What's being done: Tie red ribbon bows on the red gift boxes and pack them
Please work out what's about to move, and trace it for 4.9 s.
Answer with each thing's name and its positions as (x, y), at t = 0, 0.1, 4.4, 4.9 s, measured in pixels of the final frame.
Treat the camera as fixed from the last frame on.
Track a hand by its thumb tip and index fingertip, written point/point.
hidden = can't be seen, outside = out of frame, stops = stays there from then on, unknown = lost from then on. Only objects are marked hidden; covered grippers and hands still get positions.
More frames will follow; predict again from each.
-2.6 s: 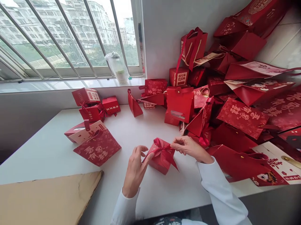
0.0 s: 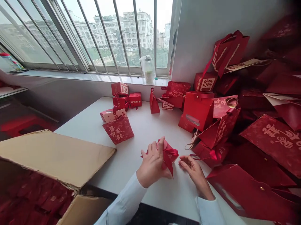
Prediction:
red gift box with cream label, ribbon and cord handle: (120, 89) (120, 89) (117, 87) (119, 80)
left hand: (172, 177)/(166, 139) (176, 172)/(167, 138) (117, 87)/(113, 85) (124, 81)/(114, 78)

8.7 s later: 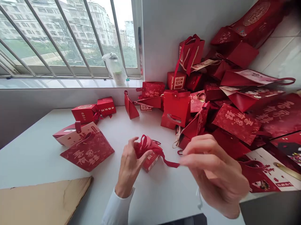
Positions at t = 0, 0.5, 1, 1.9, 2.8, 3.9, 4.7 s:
left hand: (148, 148)/(140, 138) (129, 138)/(126, 137) (109, 151)/(108, 156) (139, 154)/(140, 158) (131, 153)/(137, 158) (116, 182)/(123, 189) (140, 162)/(140, 169)

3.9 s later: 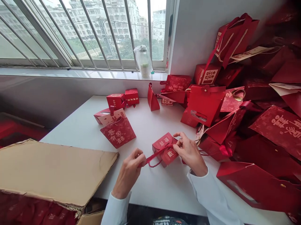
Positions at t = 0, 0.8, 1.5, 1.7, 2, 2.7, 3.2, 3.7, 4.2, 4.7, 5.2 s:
left hand: (137, 161)/(143, 168) (159, 149)/(159, 155) (165, 144)/(155, 155) (163, 142)/(155, 151) (165, 144)/(159, 154) (166, 148)/(164, 154) (161, 155)/(158, 158) (173, 154)/(174, 155) (170, 150)/(170, 151) (171, 154)/(169, 157) (171, 152)/(171, 155)
right hand: (176, 146)/(173, 139) (175, 146)/(172, 139) (174, 145)/(170, 138) (175, 144)/(170, 137) (177, 145)/(171, 138) (177, 146)/(172, 139) (178, 147)/(173, 139) (177, 148)/(172, 141) (177, 149)/(173, 142) (174, 147)/(174, 140) (188, 150)/(185, 142)

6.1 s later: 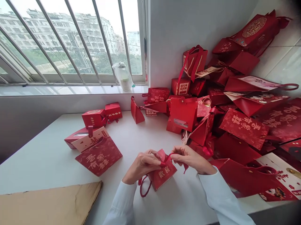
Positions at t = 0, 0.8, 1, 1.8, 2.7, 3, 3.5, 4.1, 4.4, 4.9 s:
left hand: (164, 168)/(167, 170) (163, 168)/(157, 157) (161, 164)/(158, 159) (158, 164)/(160, 163) (155, 162)/(156, 154) (156, 161)/(158, 151) (156, 161)/(158, 150) (160, 164)/(160, 153) (159, 161)/(158, 152) (157, 161)/(158, 152)
right hand: (170, 156)/(172, 159) (164, 147)/(162, 151) (158, 154)/(157, 159) (173, 168)/(172, 168) (166, 165)/(162, 167) (166, 163)/(162, 165) (164, 161)/(163, 166) (166, 162)/(163, 166) (165, 162)/(162, 165) (165, 163)/(164, 168)

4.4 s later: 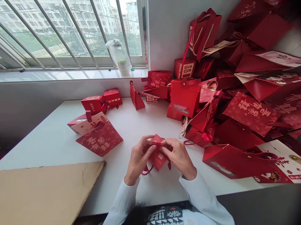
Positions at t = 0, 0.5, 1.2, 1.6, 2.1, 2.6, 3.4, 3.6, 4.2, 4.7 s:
left hand: (155, 145)/(155, 137) (153, 145)/(155, 137) (154, 147)/(151, 132) (153, 147)/(149, 131) (151, 148)/(153, 130) (149, 148)/(152, 127) (150, 147)/(144, 129) (149, 146)/(143, 130) (145, 146)/(143, 135) (148, 148)/(152, 141)
right hand: (162, 146)/(159, 149) (161, 147)/(160, 152) (160, 147)/(161, 151) (160, 144)/(157, 147) (160, 144)/(152, 148) (156, 143)/(153, 147) (163, 143)/(160, 147) (167, 143)/(165, 147) (169, 145)/(167, 148) (165, 145)/(164, 149)

